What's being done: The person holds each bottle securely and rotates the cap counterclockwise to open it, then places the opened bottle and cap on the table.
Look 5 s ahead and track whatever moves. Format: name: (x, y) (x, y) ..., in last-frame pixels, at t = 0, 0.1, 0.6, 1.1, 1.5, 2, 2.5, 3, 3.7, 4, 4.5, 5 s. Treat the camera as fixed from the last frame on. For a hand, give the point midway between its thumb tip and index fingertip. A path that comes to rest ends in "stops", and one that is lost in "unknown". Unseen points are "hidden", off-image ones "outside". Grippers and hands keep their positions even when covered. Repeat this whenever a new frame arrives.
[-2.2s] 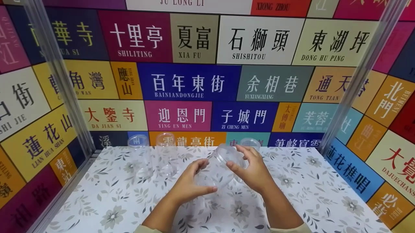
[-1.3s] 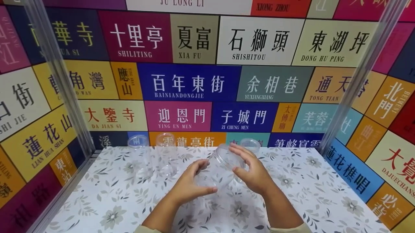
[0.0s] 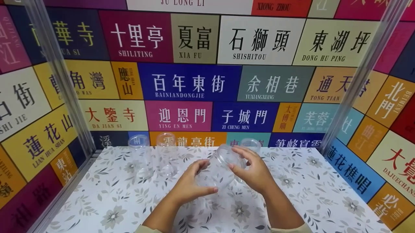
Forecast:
wide clear screw lid: (230, 157) (230, 157) (231, 157) (230, 157) (230, 156) (230, 156) (230, 156) (230, 157) (231, 157) (232, 158) (233, 157) (241, 152)
right hand: (234, 153) (235, 153) (236, 153) (233, 153) (233, 154) (235, 156) (234, 151) (234, 153) (234, 151) (232, 153) (235, 151) (241, 146)

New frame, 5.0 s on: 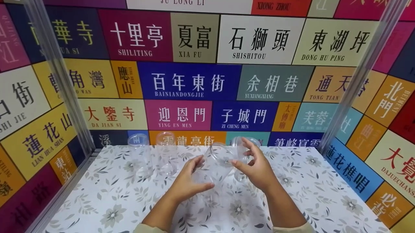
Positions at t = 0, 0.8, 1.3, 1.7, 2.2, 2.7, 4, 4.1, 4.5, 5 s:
wide clear plastic jar: (211, 166) (201, 162) (196, 158) stops
wide clear screw lid: (241, 151) (262, 156) (285, 162) (295, 166) (300, 167) (300, 171) stops
left hand: (212, 167) (202, 160) (199, 157) (197, 157) (196, 159) (194, 158) (191, 157) (191, 158) (201, 162) (218, 166)
right hand: (241, 145) (262, 150) (287, 155) (298, 159) (304, 161) (306, 166) (305, 162) (305, 160) (297, 155) (285, 150)

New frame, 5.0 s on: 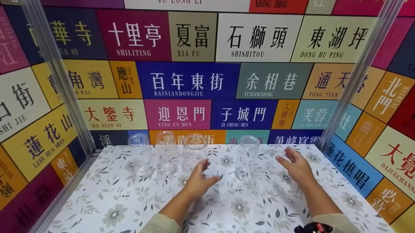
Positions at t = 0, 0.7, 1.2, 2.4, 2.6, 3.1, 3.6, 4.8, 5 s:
tall clear plastic bottle: (245, 158) (245, 158) (246, 158) (227, 160) (223, 163) (221, 166) (221, 168) (215, 171) (215, 172)
small clear screw cap: (249, 140) (249, 140) (249, 141) (239, 144) (237, 145) (235, 147) (234, 149) (233, 155) (234, 157)
left hand: (218, 164) (223, 166) (226, 166) (223, 167) (222, 168) (220, 170) (220, 171) (214, 173) (215, 174)
right hand: (285, 148) (268, 141) (258, 141) (244, 144) (241, 145) (239, 146) (238, 148) (234, 152) (234, 152)

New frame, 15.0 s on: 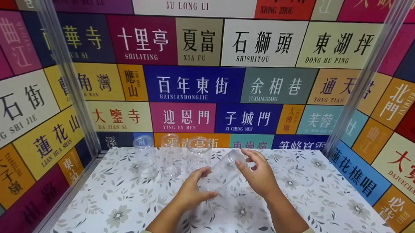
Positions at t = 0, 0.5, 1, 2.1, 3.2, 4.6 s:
tall clear plastic bottle: (220, 173) (220, 173) (220, 174) (220, 174) (221, 161) (226, 159)
small clear screw cap: (239, 157) (239, 159) (239, 158) (240, 158) (275, 169) (289, 190)
left hand: (219, 177) (218, 178) (219, 177) (220, 178) (227, 166) (228, 162)
right hand: (242, 152) (241, 154) (243, 155) (241, 156) (273, 161) (291, 184)

